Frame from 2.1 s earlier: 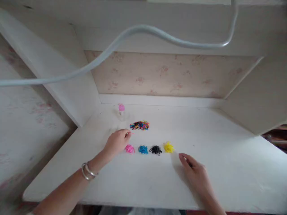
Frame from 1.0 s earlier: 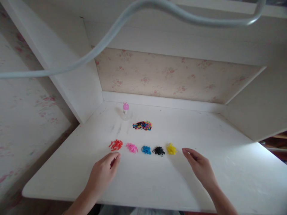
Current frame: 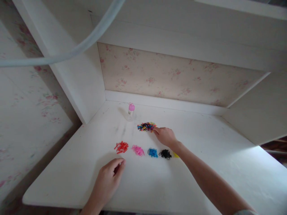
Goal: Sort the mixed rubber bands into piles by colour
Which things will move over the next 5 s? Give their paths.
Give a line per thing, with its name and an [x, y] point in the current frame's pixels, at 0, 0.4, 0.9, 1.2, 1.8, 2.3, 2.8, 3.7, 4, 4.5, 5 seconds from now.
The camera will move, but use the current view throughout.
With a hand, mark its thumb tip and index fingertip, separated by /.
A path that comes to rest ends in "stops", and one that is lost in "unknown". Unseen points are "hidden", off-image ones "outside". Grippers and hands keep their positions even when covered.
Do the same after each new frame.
black rubber band: [153, 131] [169, 143] [171, 154] hidden hidden hidden hidden hidden hidden hidden hidden
pink rubber band: hidden hidden hidden hidden hidden hidden [154, 130] [140, 150] hidden hidden hidden
left hand: [124, 163]/[126, 162] [125, 164]/[126, 165] [127, 164]/[127, 164] [127, 163]/[127, 164] [156, 135]/[154, 136] [156, 132]/[154, 129] [155, 130]/[153, 132] [138, 151]/[139, 150] [130, 157]/[130, 156] [121, 163]/[121, 163] [121, 163]/[122, 161]
right hand: [154, 131]/[154, 131] [172, 145]/[170, 146] [175, 158]/[172, 157] [179, 160]/[174, 159] [185, 169]/[179, 167] [186, 170]/[180, 168] [185, 170]/[179, 168] [185, 171]/[178, 168] [184, 169]/[179, 168] [163, 134]/[161, 134] [158, 129]/[157, 129]

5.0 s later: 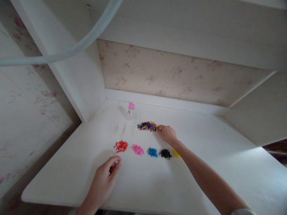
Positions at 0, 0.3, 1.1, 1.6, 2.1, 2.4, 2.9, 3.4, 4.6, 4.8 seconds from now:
blue rubber band: [158, 128] [159, 128] [155, 153] [154, 154] hidden hidden hidden hidden hidden hidden
blue rubber band: hidden hidden hidden hidden hidden hidden hidden [139, 126] [157, 147] [157, 149]
left hand: [120, 162]/[122, 160] [121, 163]/[121, 162] [123, 164]/[124, 165] [123, 165]/[124, 165] [127, 159]/[126, 162] [137, 134]/[138, 134] [140, 127]/[138, 126] [140, 127]/[138, 127] [157, 146]/[157, 149] [157, 148]/[155, 152]
right hand: [158, 128]/[157, 129] [161, 129]/[160, 131] [158, 155]/[159, 160] [157, 156]/[158, 160] [165, 165]/[163, 167] [170, 170]/[166, 170] stops

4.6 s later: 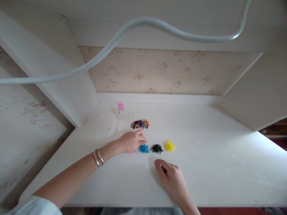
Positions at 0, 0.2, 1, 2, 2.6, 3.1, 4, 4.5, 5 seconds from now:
red rubber band: hidden hidden hidden [145, 128] [114, 142] hidden hidden hidden hidden
black rubber band: hidden hidden hidden hidden hidden hidden hidden [132, 127] [149, 138]
left hand: [145, 142]/[145, 145] [145, 144]/[144, 148] [108, 154]/[112, 152] [103, 160]/[107, 158] [104, 160]/[108, 158] [104, 160]/[109, 158] [131, 131]/[132, 130] [130, 126]/[131, 128] [147, 134]/[147, 137]
right hand: [158, 163]/[155, 165] [158, 163]/[154, 166] [155, 159]/[155, 166] [146, 129]/[148, 131] [118, 139]/[120, 144] [124, 138]/[127, 146] [164, 166]/[161, 167] stops

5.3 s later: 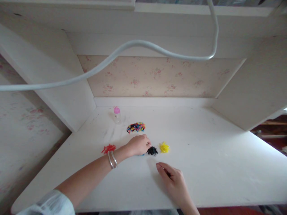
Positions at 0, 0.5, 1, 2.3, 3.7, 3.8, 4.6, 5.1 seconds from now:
red rubber band: hidden hidden hidden hidden hidden hidden [129, 128] [114, 139]
left hand: [151, 145]/[149, 149] [140, 136]/[140, 141] [105, 161]/[106, 169] [108, 165]/[109, 173] [130, 131]/[130, 130] [130, 131]/[130, 128] [130, 130]/[129, 128] [114, 139]/[114, 143]
right hand: [159, 166]/[156, 169] [159, 167]/[156, 169] [151, 162]/[150, 167] [123, 136]/[126, 140] [147, 174]/[145, 180] stops

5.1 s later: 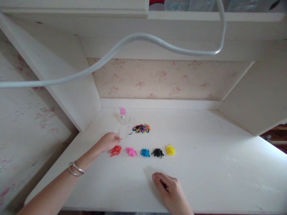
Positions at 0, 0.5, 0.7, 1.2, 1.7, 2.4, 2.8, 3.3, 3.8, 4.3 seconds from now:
black rubber band: [130, 134] [130, 134] [130, 134] [130, 134] [132, 133] [156, 149] hidden hidden hidden hidden
left hand: [121, 140]/[120, 143] [109, 149]/[111, 152] [107, 162]/[109, 163] [108, 164]/[110, 164] [110, 166]/[112, 164] [112, 166]/[113, 165] [111, 166]/[113, 166] [125, 154]/[127, 155] [135, 133]/[133, 132] [132, 131]/[132, 132]
right hand: [155, 176]/[153, 183] [150, 172]/[150, 182] [140, 150]/[140, 152] [131, 134]/[132, 135] [134, 133]/[134, 134] [161, 148]/[160, 153] [163, 146]/[162, 149] [165, 167]/[162, 169] [169, 170]/[166, 169] [169, 169]/[165, 169]

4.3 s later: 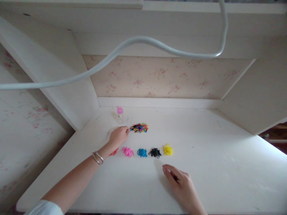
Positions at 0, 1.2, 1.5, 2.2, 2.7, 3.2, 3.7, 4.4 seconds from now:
blue rubber band: hidden hidden hidden hidden [141, 132] [145, 142] [143, 151] hidden
left hand: [129, 130]/[128, 132] [134, 152]/[135, 156] [119, 157]/[121, 157] [109, 165]/[110, 167] [109, 165]/[111, 166] [110, 166]/[111, 167] [111, 166]/[112, 167] [116, 161]/[117, 165]
right hand: [165, 170]/[162, 169] [166, 170]/[162, 170] [164, 168]/[162, 168] [138, 133]/[141, 134] [142, 132]/[143, 134] [148, 144]/[147, 147] [144, 153]/[145, 157] [150, 162]/[149, 163]

